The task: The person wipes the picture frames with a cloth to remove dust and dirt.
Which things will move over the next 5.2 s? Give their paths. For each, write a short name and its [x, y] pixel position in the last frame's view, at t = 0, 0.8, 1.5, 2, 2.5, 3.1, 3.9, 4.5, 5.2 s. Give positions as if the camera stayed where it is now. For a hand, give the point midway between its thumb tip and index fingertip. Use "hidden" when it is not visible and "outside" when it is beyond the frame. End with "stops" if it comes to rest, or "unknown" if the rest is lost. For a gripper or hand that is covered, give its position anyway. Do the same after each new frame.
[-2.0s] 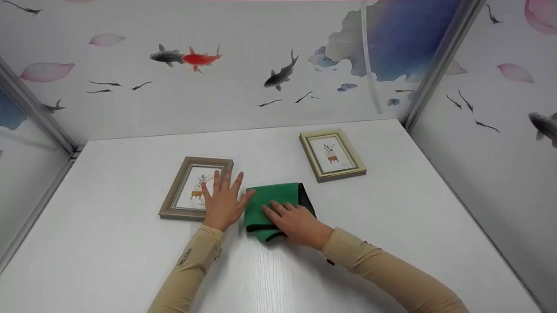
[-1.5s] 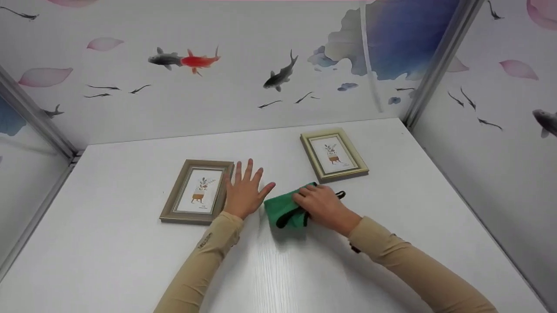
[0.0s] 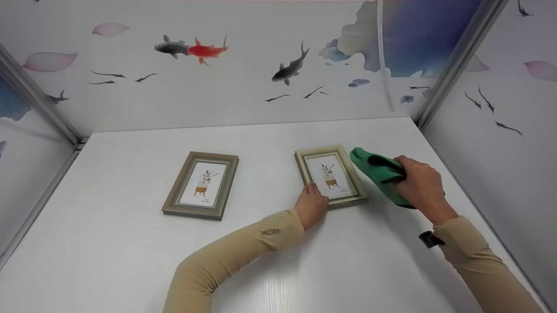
green cloth with black trim: [383, 177] [374, 181] [339, 155] [317, 165] [292, 168] [329, 163] [291, 172] [324, 162] [286, 173]
light gold picture frame: [330, 177] [327, 199] [326, 203] stops
left hand: [323, 199] [312, 224] [314, 232] stops
right hand: [398, 173] [384, 175] [347, 157] [319, 172] [298, 173] [334, 171] [294, 180] [327, 167] [298, 181]

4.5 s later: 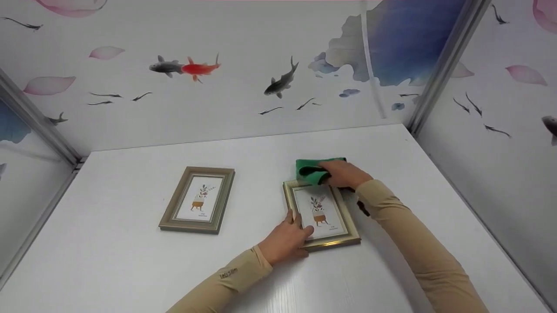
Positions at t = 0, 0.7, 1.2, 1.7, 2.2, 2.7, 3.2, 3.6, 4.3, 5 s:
green cloth with black trim: [319, 171] [281, 184] [315, 180] [302, 185] [303, 184] [328, 172] [341, 187] [347, 210] [331, 174] [347, 220]
right hand: [322, 176] [293, 191] [326, 190] [304, 196] [313, 194] [334, 183] [347, 192] [355, 217] [339, 178] [357, 236]

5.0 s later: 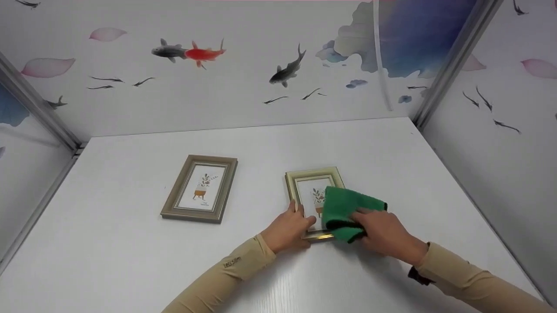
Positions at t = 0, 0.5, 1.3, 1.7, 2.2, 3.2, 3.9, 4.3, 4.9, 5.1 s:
green cloth with black trim: [351, 213] [339, 191] [345, 208] [344, 208] [334, 179] [310, 180] [309, 183] [313, 189] [333, 200] [332, 200]
left hand: [314, 233] [313, 233] [314, 233] [314, 234] [309, 229] [309, 229] [309, 230] [309, 229] [305, 197] [295, 176]
right hand: [361, 229] [350, 200] [359, 222] [357, 217] [340, 187] [321, 194] [311, 198] [325, 205] [339, 217] [338, 218]

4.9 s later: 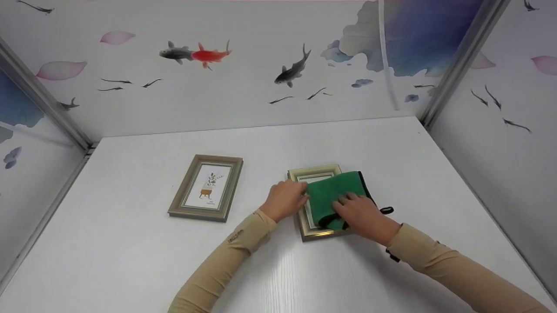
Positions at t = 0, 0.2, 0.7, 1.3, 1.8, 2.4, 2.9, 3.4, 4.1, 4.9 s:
green cloth with black trim: [338, 199] [337, 199] [335, 199] [319, 209] [335, 215] [323, 222] [352, 218] [323, 226] [367, 221] [307, 245]
light gold picture frame: [324, 201] [324, 201] [324, 202] [324, 202] [323, 202] [324, 203] [325, 200] [326, 200] [322, 198] [317, 191]
left hand: [310, 196] [300, 175] [299, 171] [300, 171] [301, 172] [301, 171] [301, 172] [301, 173] [299, 170] [291, 168]
right hand: [344, 216] [342, 217] [340, 213] [328, 226] [342, 232] [333, 234] [355, 232] [333, 237] [380, 235] [315, 254]

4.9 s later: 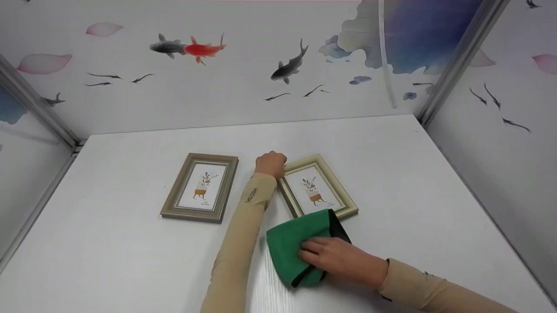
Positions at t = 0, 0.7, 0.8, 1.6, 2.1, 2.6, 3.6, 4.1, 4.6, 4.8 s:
green cloth with black trim: [305, 247] [340, 221] [331, 222] [293, 191] [297, 200] [317, 229] [302, 203] [307, 214] [297, 199] [306, 183]
left hand: [287, 167] [287, 168] [286, 169] [285, 169] [284, 168] [285, 168] [288, 167] [287, 167] [279, 166] [275, 169]
right hand: [312, 256] [351, 228] [343, 232] [298, 197] [300, 211] [310, 242] [293, 213] [297, 221] [302, 205] [315, 186]

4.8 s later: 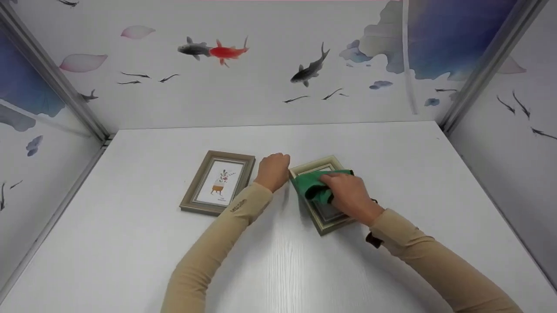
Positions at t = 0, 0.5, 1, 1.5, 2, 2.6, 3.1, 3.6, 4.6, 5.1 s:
green cloth with black trim: [321, 185] [318, 175] [315, 183] [316, 183] [316, 173] [316, 187] [327, 167] [318, 169] [320, 163] [344, 163]
light gold picture frame: [330, 193] [329, 192] [333, 200] [332, 200] [334, 200] [334, 200] [336, 205] [337, 211] [338, 210] [342, 205]
left hand: [291, 170] [339, 230] [332, 235] [326, 231] [325, 227] [325, 228] [324, 228] [325, 230] [320, 226] [322, 223]
right hand: [330, 189] [329, 177] [315, 189] [319, 192] [317, 181] [322, 197] [329, 171] [321, 180] [325, 170] [358, 163]

